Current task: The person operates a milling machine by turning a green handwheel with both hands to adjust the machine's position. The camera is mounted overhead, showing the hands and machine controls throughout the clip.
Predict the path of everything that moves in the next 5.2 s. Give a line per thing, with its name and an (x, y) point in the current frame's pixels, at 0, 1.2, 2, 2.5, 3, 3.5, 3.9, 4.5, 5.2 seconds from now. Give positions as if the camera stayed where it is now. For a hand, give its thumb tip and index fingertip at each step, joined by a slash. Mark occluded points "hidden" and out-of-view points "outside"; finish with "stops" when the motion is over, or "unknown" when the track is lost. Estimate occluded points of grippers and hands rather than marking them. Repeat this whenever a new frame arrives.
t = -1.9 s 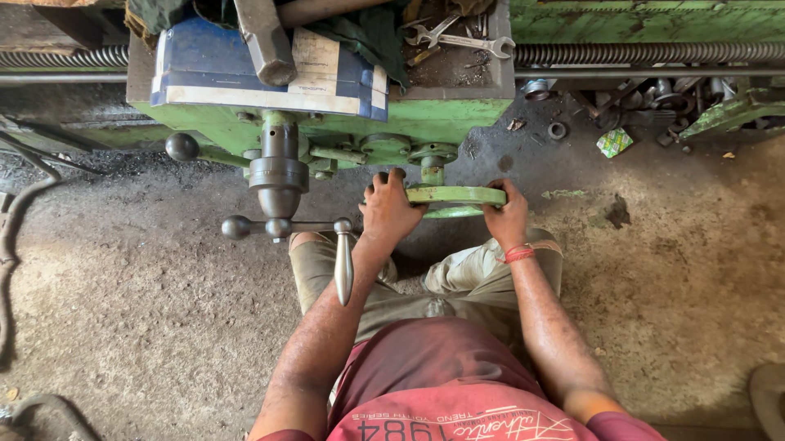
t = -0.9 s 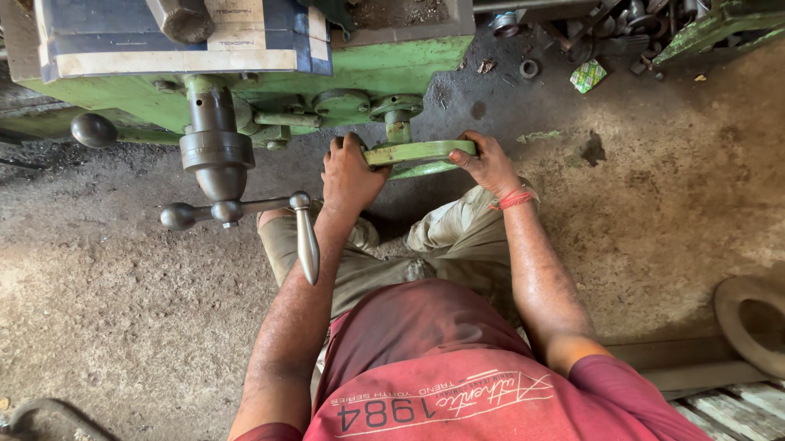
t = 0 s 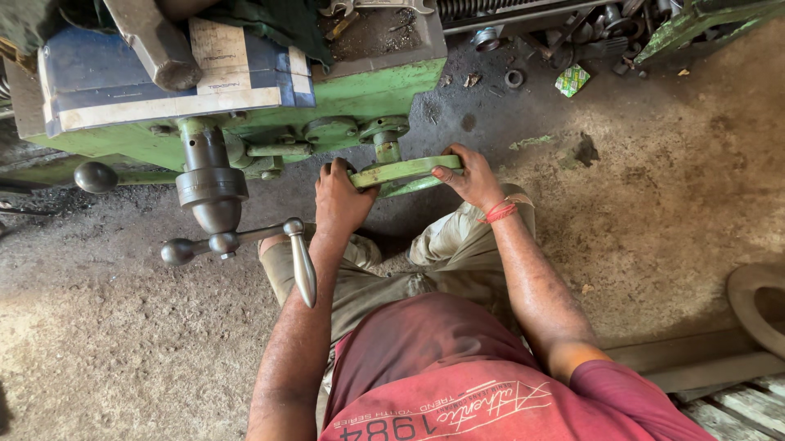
right hand: (431, 173)/(445, 166) (423, 178)/(445, 165) (421, 176)/(444, 162) (403, 183)/(431, 162) (401, 184)/(429, 160) (399, 184)/(428, 159) stops

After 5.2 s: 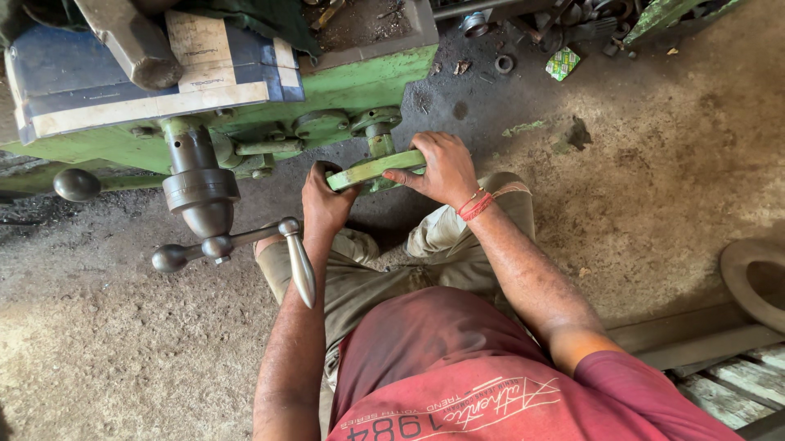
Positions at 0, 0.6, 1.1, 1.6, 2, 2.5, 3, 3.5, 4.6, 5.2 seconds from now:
green handwheel: (381, 169) (380, 170) (380, 171) (380, 171) (379, 171) (379, 172) (379, 174) (378, 176) (380, 175) (400, 172)
right hand: (385, 178)/(418, 154) (383, 178)/(414, 153) (380, 179)/(414, 154) (378, 181)/(413, 155) (377, 181)/(411, 155) (376, 182)/(410, 155) (373, 183)/(410, 159) (370, 186)/(407, 161) (366, 186)/(403, 160) (369, 188)/(400, 161)

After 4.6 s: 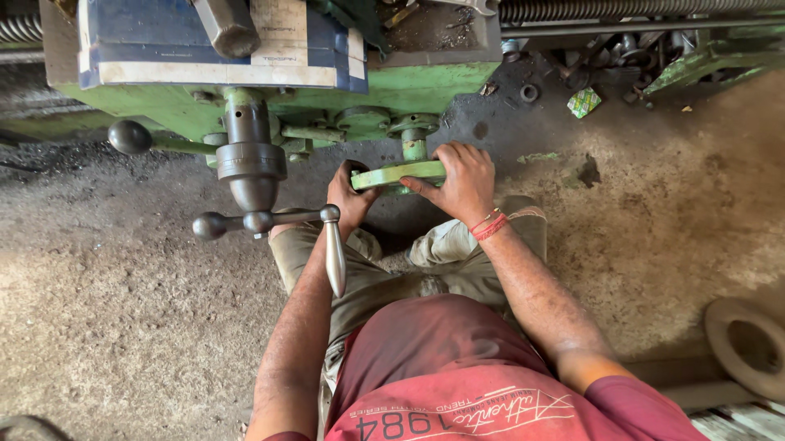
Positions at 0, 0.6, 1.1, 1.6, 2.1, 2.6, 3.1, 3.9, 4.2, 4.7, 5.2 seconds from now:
green handwheel: (411, 174) (431, 174) (417, 176) (418, 177) (417, 177) stops
right hand: (401, 182)/(439, 163) (403, 184)/(437, 164) (434, 181)/(456, 162) (433, 181)/(457, 164) (432, 181)/(457, 163) (430, 182)/(455, 163) (427, 183)/(454, 162) (425, 183)/(452, 163) (424, 185)/(452, 164) stops

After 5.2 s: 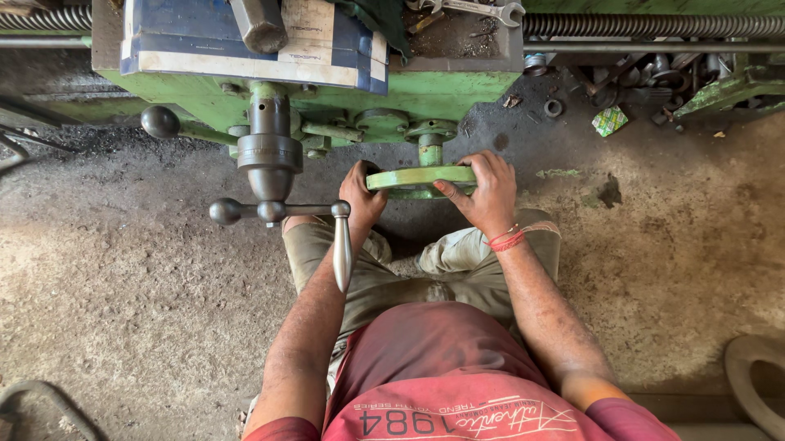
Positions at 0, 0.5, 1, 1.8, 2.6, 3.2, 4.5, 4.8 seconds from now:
right hand: (433, 186)/(464, 167) (430, 187)/(462, 168) (429, 187)/(460, 169) (425, 185)/(457, 166) (420, 185)/(453, 166) (418, 187)/(451, 168) (414, 186)/(446, 169) (412, 186)/(444, 169)

